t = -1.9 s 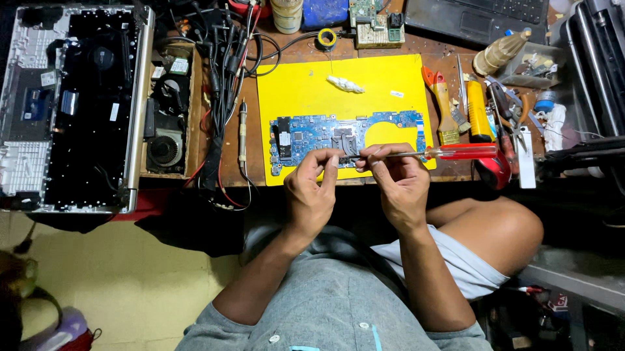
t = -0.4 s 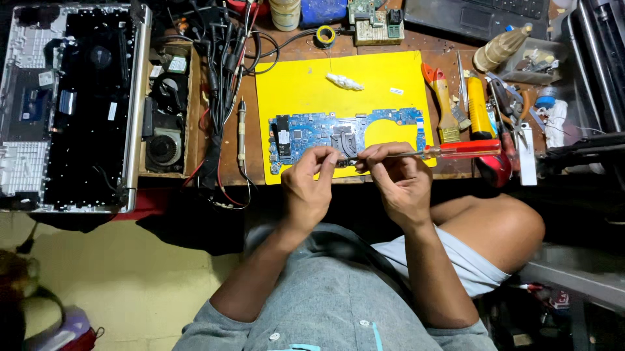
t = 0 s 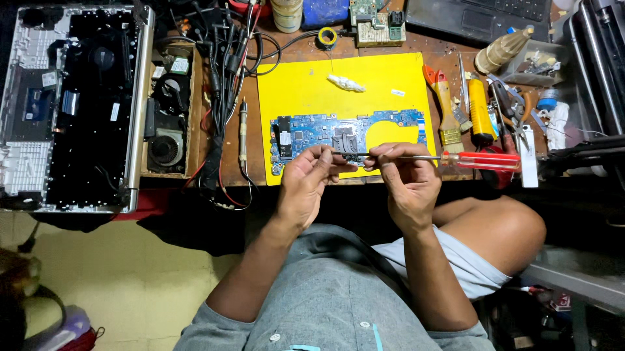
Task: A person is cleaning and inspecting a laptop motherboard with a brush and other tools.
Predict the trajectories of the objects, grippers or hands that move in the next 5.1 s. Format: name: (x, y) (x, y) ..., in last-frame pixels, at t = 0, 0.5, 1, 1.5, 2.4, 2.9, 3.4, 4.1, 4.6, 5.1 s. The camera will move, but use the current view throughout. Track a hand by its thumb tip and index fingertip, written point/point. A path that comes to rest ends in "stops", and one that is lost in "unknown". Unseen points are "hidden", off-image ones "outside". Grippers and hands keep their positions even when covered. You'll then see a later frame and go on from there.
red-handled screwdriver: (444, 159) (438, 159) (416, 161) (426, 162) (430, 165) (429, 165) (412, 161) (392, 125) (315, 80) (304, 76)
left hand: (329, 153)/(334, 151) (328, 154)/(331, 151) (315, 154)/(318, 148) (317, 149)/(322, 146) (320, 152)/(326, 148) (318, 150)/(324, 148) (310, 150)/(316, 146) (301, 148)/(289, 131) (299, 144)/(289, 129) (298, 149)/(286, 131)
right hand: (382, 158)/(388, 156) (375, 157)/(380, 156) (355, 159)/(357, 154) (364, 158)/(368, 155) (367, 159)/(373, 157) (363, 159)/(367, 155) (351, 156)/(352, 150) (337, 129)/(337, 122) (294, 104)/(288, 100) (290, 105)/(280, 103)

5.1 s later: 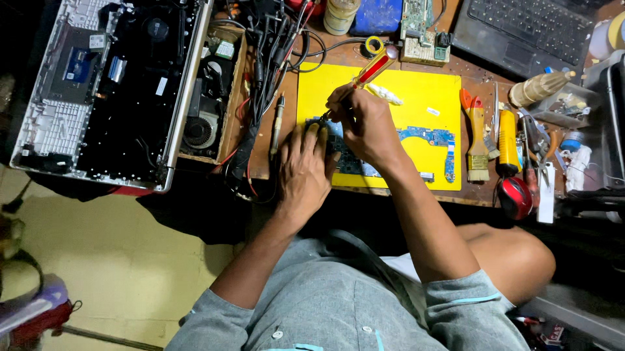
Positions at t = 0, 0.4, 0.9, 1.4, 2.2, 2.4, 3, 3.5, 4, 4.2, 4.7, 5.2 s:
red-handled screwdriver: (357, 83) (348, 82) (340, 70) (339, 83) (342, 79) (333, 74) (335, 67) (421, 33) (377, 61) (383, 68) stops
blue laptop motherboard: (359, 163) (359, 163) (359, 163) (359, 163) (359, 163) (359, 163) (359, 163) (359, 163) (359, 163) (359, 163) (359, 163) (402, 158)
crumpled white tissue: (387, 96) (387, 96) (387, 96) (387, 96) (387, 96) (387, 96) (387, 96) (387, 96) (394, 62) (399, 64) stops
left hand: (334, 154)/(324, 133) (321, 168)/(321, 153) (319, 168)/(316, 153) (324, 174)/(319, 155) (336, 105)/(331, 113) (331, 105)/(331, 110) (320, 103)/(324, 120) (336, 144)/(326, 119) (335, 143)/(319, 118) (331, 142)/(318, 120) (322, 143)/(312, 122) (320, 143)/(305, 121)
right hand: (337, 109)/(328, 106) (336, 109)/(325, 104) (322, 100)/(320, 89) (326, 102)/(316, 96) (328, 80)/(347, 16) (322, 73)/(324, 56) (327, 67)/(339, 65) (421, 78)/(411, 74) (395, 88)/(401, 75) (411, 82)/(414, 76) (375, 186)/(391, 125) (380, 182)/(396, 133)

